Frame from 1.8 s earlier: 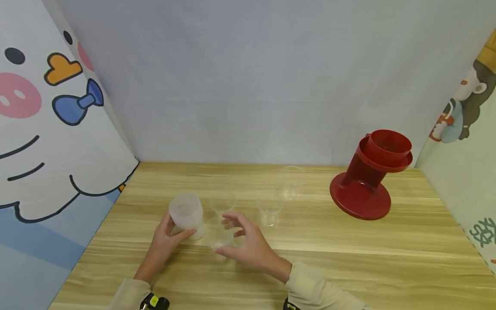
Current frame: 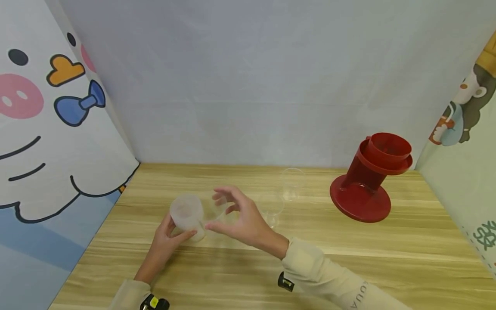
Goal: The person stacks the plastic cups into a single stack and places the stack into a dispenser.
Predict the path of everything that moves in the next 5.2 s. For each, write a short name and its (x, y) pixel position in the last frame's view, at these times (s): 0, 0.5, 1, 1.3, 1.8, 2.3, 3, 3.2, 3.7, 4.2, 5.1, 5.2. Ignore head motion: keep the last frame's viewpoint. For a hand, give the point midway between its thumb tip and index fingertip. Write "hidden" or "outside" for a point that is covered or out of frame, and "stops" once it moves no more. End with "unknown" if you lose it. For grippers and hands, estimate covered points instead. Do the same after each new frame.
clear plastic cup: (213, 213) (207, 203) (201, 195) (195, 190) (187, 188) (183, 190) (183, 202) (184, 206) (186, 211) (187, 214) hidden hidden
right hand: (210, 204) (206, 193) (199, 184) (194, 180) (187, 177) (183, 179) (182, 191) (184, 194) (185, 201) (186, 202) (198, 194) (200, 193)

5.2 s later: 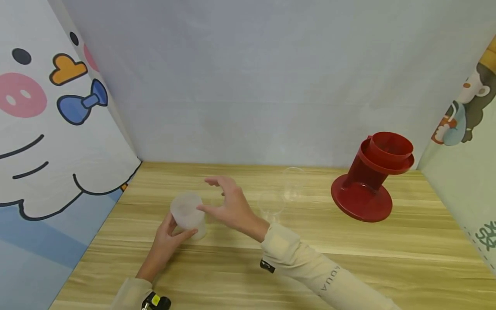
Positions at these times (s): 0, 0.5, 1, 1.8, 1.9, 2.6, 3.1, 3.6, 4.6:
clear plastic cup: (225, 210) (225, 210) (225, 210) (225, 210) (225, 210) (225, 208) (225, 207) (224, 204) (222, 195)
right hand: (201, 192) (211, 190) (217, 190) (224, 197) (224, 198) (223, 199) (222, 198) (221, 195) (219, 185)

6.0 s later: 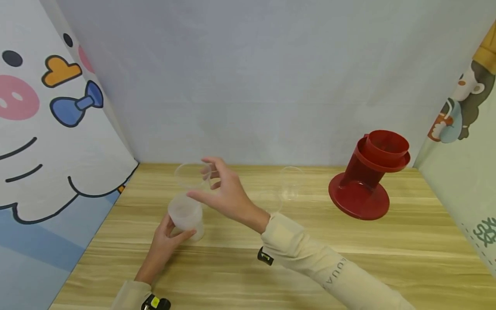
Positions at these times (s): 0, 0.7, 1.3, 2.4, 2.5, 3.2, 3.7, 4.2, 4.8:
clear plastic cup: (195, 184) (181, 185) (180, 187) (184, 210) (184, 211) (185, 213) hidden hidden hidden
right hand: (195, 175) (182, 177) (181, 178) (184, 199) (184, 200) (185, 201) (189, 199) (199, 198) (217, 201)

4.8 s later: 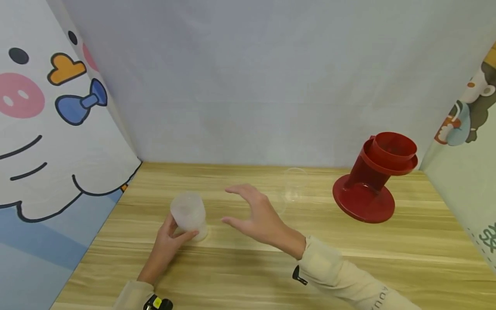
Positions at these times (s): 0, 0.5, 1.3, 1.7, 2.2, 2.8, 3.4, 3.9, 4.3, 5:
clear plastic cup: (273, 211) (273, 211) (273, 211) (273, 211) (273, 212) (269, 213) (265, 213) (262, 212) (257, 208) (243, 202)
right hand: (222, 201) (240, 200) (266, 195) (270, 199) (267, 201) (262, 203) (260, 203) (256, 201) (250, 196) (239, 190)

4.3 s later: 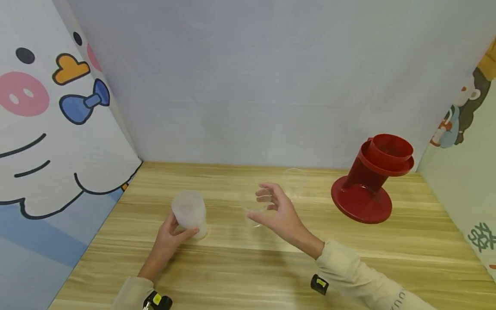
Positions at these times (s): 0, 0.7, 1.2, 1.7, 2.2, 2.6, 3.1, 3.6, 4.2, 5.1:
clear plastic cup: (257, 207) (245, 200) (235, 193) (223, 186) (206, 182) (192, 179) (185, 184) (182, 193) (186, 206) (187, 211)
right hand: (250, 195) (239, 189) (230, 183) (219, 176) (204, 170) (191, 169) (184, 174) (179, 182) (186, 192) (195, 199)

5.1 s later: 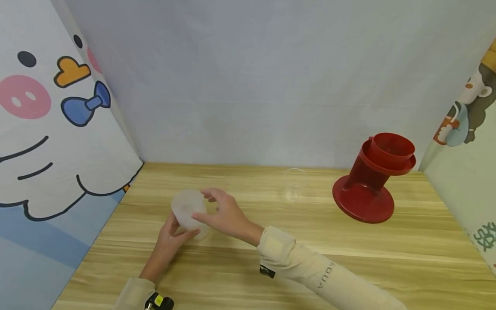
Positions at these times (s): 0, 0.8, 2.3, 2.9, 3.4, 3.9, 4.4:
right hand: (196, 200) (228, 196) (287, 197) (293, 184) (288, 176) (283, 177) (279, 178)

